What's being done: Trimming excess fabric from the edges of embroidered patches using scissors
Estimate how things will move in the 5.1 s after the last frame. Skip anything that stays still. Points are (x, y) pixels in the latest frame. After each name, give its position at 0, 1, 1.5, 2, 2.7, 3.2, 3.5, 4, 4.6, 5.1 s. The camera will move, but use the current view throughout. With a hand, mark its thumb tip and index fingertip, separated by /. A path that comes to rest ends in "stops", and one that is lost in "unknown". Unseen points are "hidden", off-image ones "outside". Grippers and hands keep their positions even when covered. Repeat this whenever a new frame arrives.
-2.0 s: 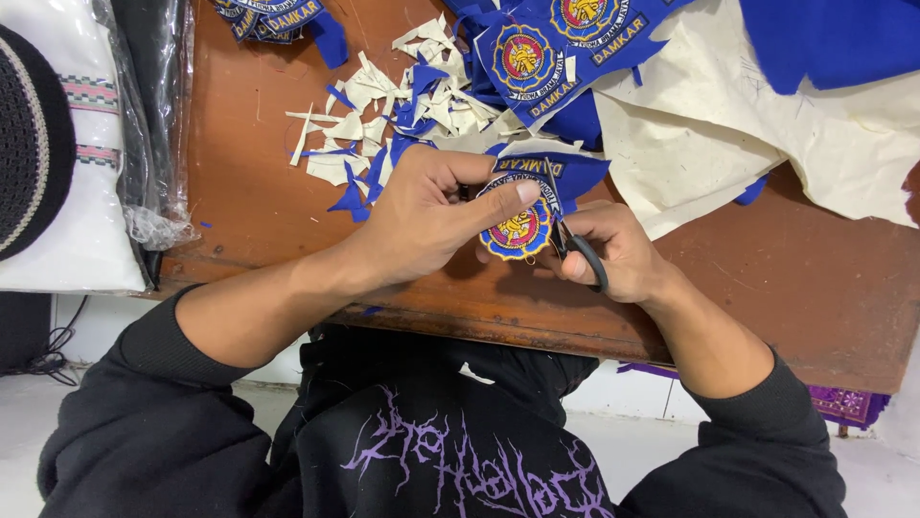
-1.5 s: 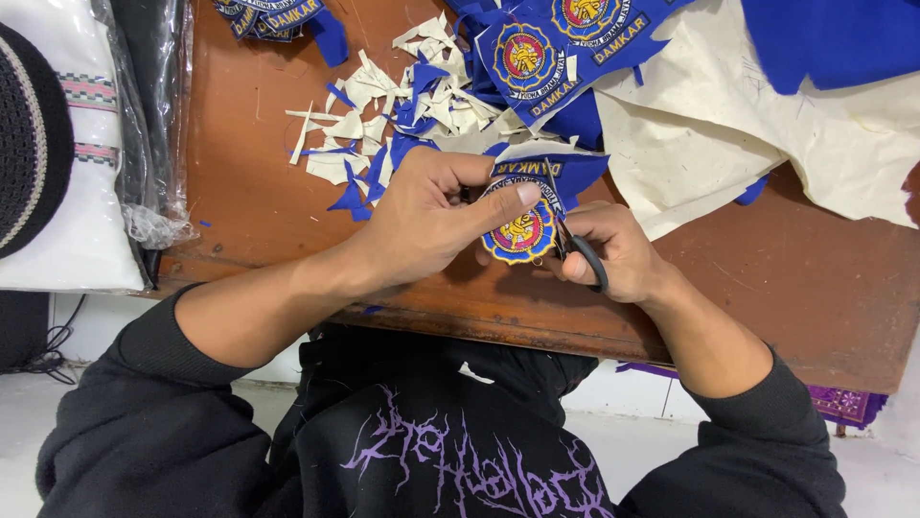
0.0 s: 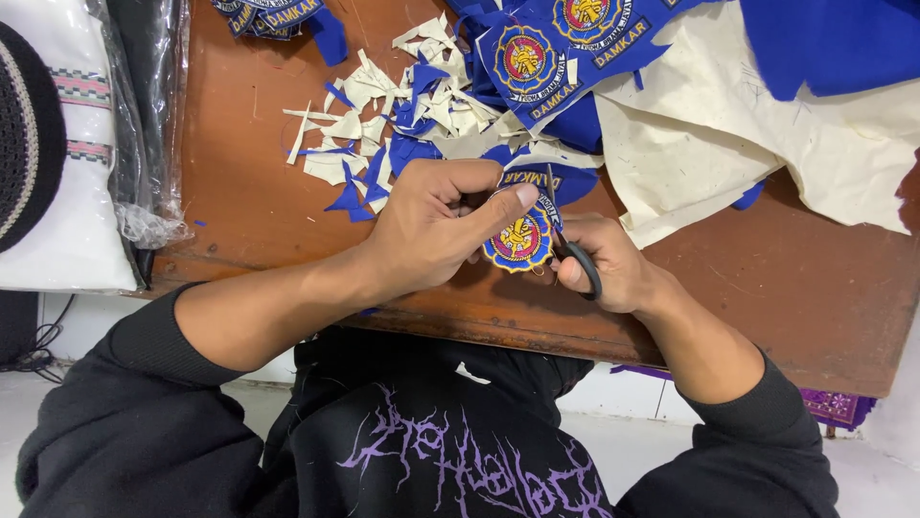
black-handled scissors: (561, 239) (571, 247) (566, 248) (564, 242) (613, 154) (623, 169) stops
blue embroidered DAMKAR patch: (528, 213) (549, 215) (553, 195) (560, 182) (549, 150) (555, 164) stops
left hand: (524, 189)/(507, 226) (531, 181)/(533, 196) (532, 205)/(525, 227) (527, 185)/(526, 207) (523, 175)/(526, 155) (531, 170)/(528, 174) (525, 172)/(528, 166) (524, 171)/(527, 161) (525, 170)/(525, 168) (525, 171)/(526, 171)
right hand: (554, 267)/(557, 278) (541, 266)/(536, 268) (547, 263)/(545, 281) (558, 259)/(515, 230) (585, 178)/(579, 197) (576, 192)/(575, 191) (583, 185)/(590, 212) (582, 187)/(587, 205) (580, 187)/(576, 187) (578, 189)/(576, 191)

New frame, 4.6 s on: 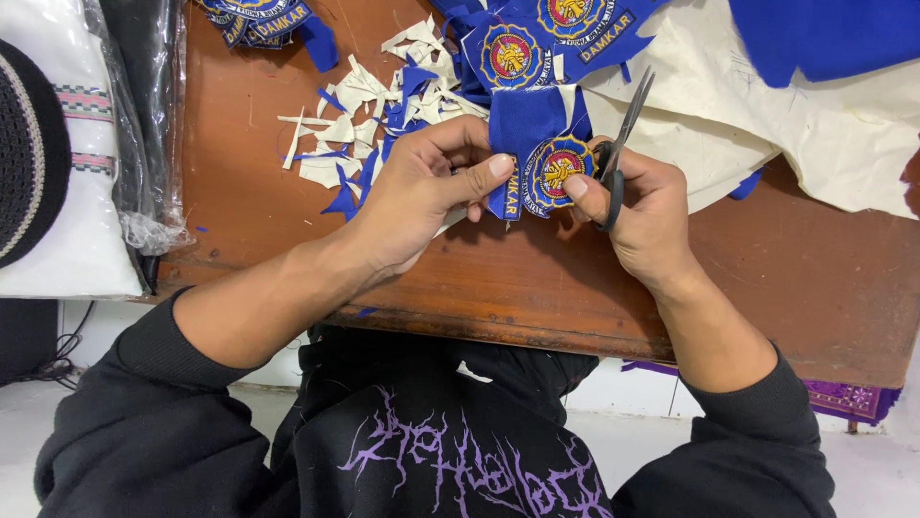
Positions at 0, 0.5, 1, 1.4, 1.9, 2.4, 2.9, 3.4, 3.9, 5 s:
black-handled scissors: (615, 155) (614, 157) (608, 169) (602, 170) (584, 180) (592, 219) (576, 224) (569, 217) (555, 212) (562, 224)
blue embroidered DAMKAR patch: (539, 155) (538, 155) (538, 157) (540, 163) (537, 163) (531, 179) (538, 185) (549, 171) stops
left hand: (510, 164)/(511, 162) (510, 165)/(512, 165) (508, 158)/(511, 161) (514, 169)/(514, 167) (514, 167)/(509, 173) (512, 162)/(499, 189) (529, 184)/(518, 183) (532, 193)/(516, 195) (526, 177)/(516, 190) (524, 172)/(521, 180)
right hand: (568, 179)/(566, 180) (566, 181)/(566, 184) (561, 197)/(564, 204) (556, 193)/(553, 188) (549, 203)/(554, 219) (574, 262)/(638, 241) (557, 265)/(609, 247) (549, 259)/(600, 244) (528, 240)/(581, 232) (538, 254)/(589, 260)

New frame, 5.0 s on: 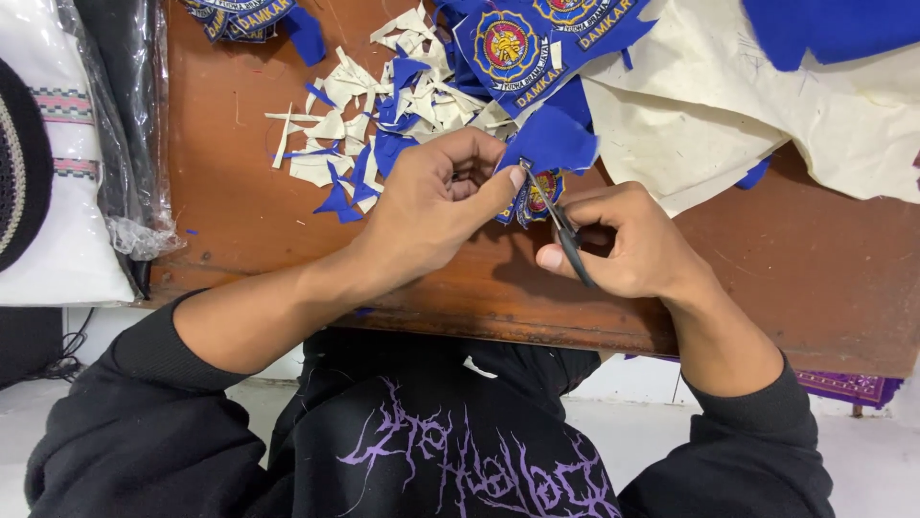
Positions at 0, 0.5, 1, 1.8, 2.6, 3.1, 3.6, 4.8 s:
black-handled scissors: (561, 223) (611, 183) (708, 161) (606, 173) (696, 201) (575, 211) (566, 217) (557, 216)
blue embroidered DAMKAR patch: (542, 167) (541, 146) (536, 147) (540, 177) (483, 122) (541, 156) (547, 169) (548, 172)
left hand: (520, 171)/(517, 179) (507, 145)/(494, 152) (509, 152)/(498, 152) (523, 180)/(529, 171) (490, 148)/(497, 125) (515, 164)/(510, 146) (526, 178)/(502, 150) (523, 186)/(461, 152)
right hand: (537, 254)/(590, 259) (576, 210)/(619, 223) (675, 210)/(624, 196) (568, 206)/(554, 189) (680, 261)/(657, 252) (555, 250)/(612, 240) (544, 247)/(593, 231) (530, 250)/(592, 231)

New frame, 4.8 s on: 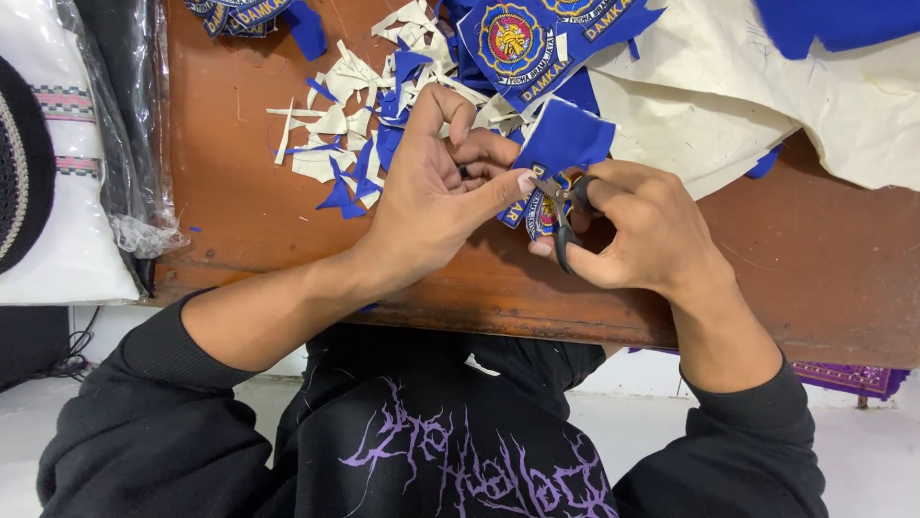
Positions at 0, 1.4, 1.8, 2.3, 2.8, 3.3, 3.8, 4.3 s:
blue embroidered DAMKAR patch: (553, 165) (528, 159) stops
left hand: (527, 180)/(465, 146) (529, 170)/(520, 160) (530, 175)/(517, 172) (529, 175)/(519, 176) (531, 175)/(512, 178) (529, 176)/(511, 185) stops
right hand: (534, 244)/(597, 225) (545, 238)/(549, 274) (543, 240)/(559, 271) (546, 241)/(559, 270) (539, 246)/(554, 272) stops

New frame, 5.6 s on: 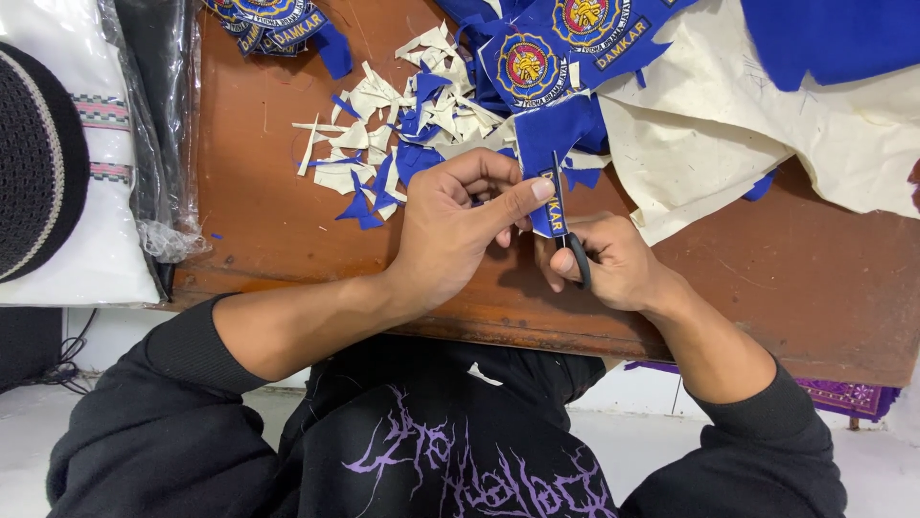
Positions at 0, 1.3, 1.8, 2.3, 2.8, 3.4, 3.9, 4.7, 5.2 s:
black-handled scissors: (565, 230) (565, 233) (565, 229) (565, 226) (566, 223) (567, 224) (661, 153) (610, 113) (644, 122)
blue embroidered DAMKAR patch: (546, 168) (550, 173) (550, 172) (551, 171) (555, 165) (559, 160) (536, 209) (533, 121) (505, 114)
left hand: (545, 187)/(529, 193) (544, 185)/(532, 197) (543, 184)/(533, 193) (545, 184)/(534, 193) (542, 173)/(531, 183) (533, 157)/(529, 141) (550, 170)/(554, 153) (549, 95)/(545, 104) (497, 75)/(493, 91)
right hand: (554, 260)/(561, 287) (556, 258)/(561, 286) (539, 248)/(551, 285) (537, 249)/(551, 286) (539, 245)/(551, 284) (544, 261)/(559, 283) (612, 184)/(594, 176) (577, 111)/(614, 138) (585, 150)/(588, 63)

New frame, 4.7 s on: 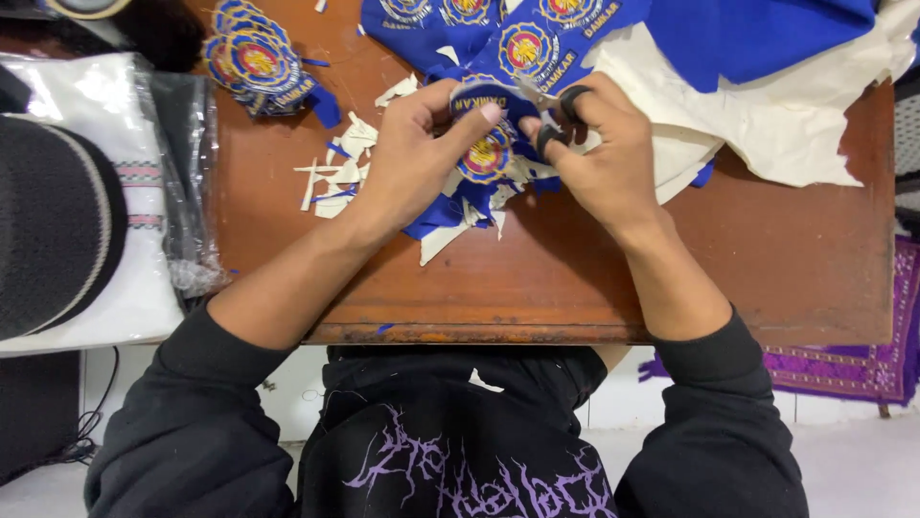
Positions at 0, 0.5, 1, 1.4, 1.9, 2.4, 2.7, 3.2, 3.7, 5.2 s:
black-handled scissors: (551, 118) (576, 120) (577, 126) (514, 171) (507, 132) (561, 131) (537, 172) (519, 177) (526, 177) (522, 202)
blue embroidered DAMKAR patch: (489, 129) (470, 131) (482, 167) (523, 227) (509, 171) (456, 139) (451, 138) (462, 147) (467, 154) (479, 171)
left hand: (497, 107)/(496, 116) (459, 102)/(458, 115) (479, 137)/(476, 143) (531, 214)/(534, 206) (506, 157)/(505, 151) (452, 104)/(453, 116) (447, 101)/(447, 110) (459, 114)/(460, 116) (464, 125)/(461, 117) (474, 139)/(479, 146)
right hand: (525, 121)/(557, 137) (534, 147)/(526, 84) (542, 168)/(532, 131) (490, 210)/(500, 200) (511, 174)/(509, 144) (546, 176)/(549, 167) (550, 199)/(548, 215) (530, 200)/(534, 219) (542, 203)/(545, 219) (523, 229)/(513, 237)

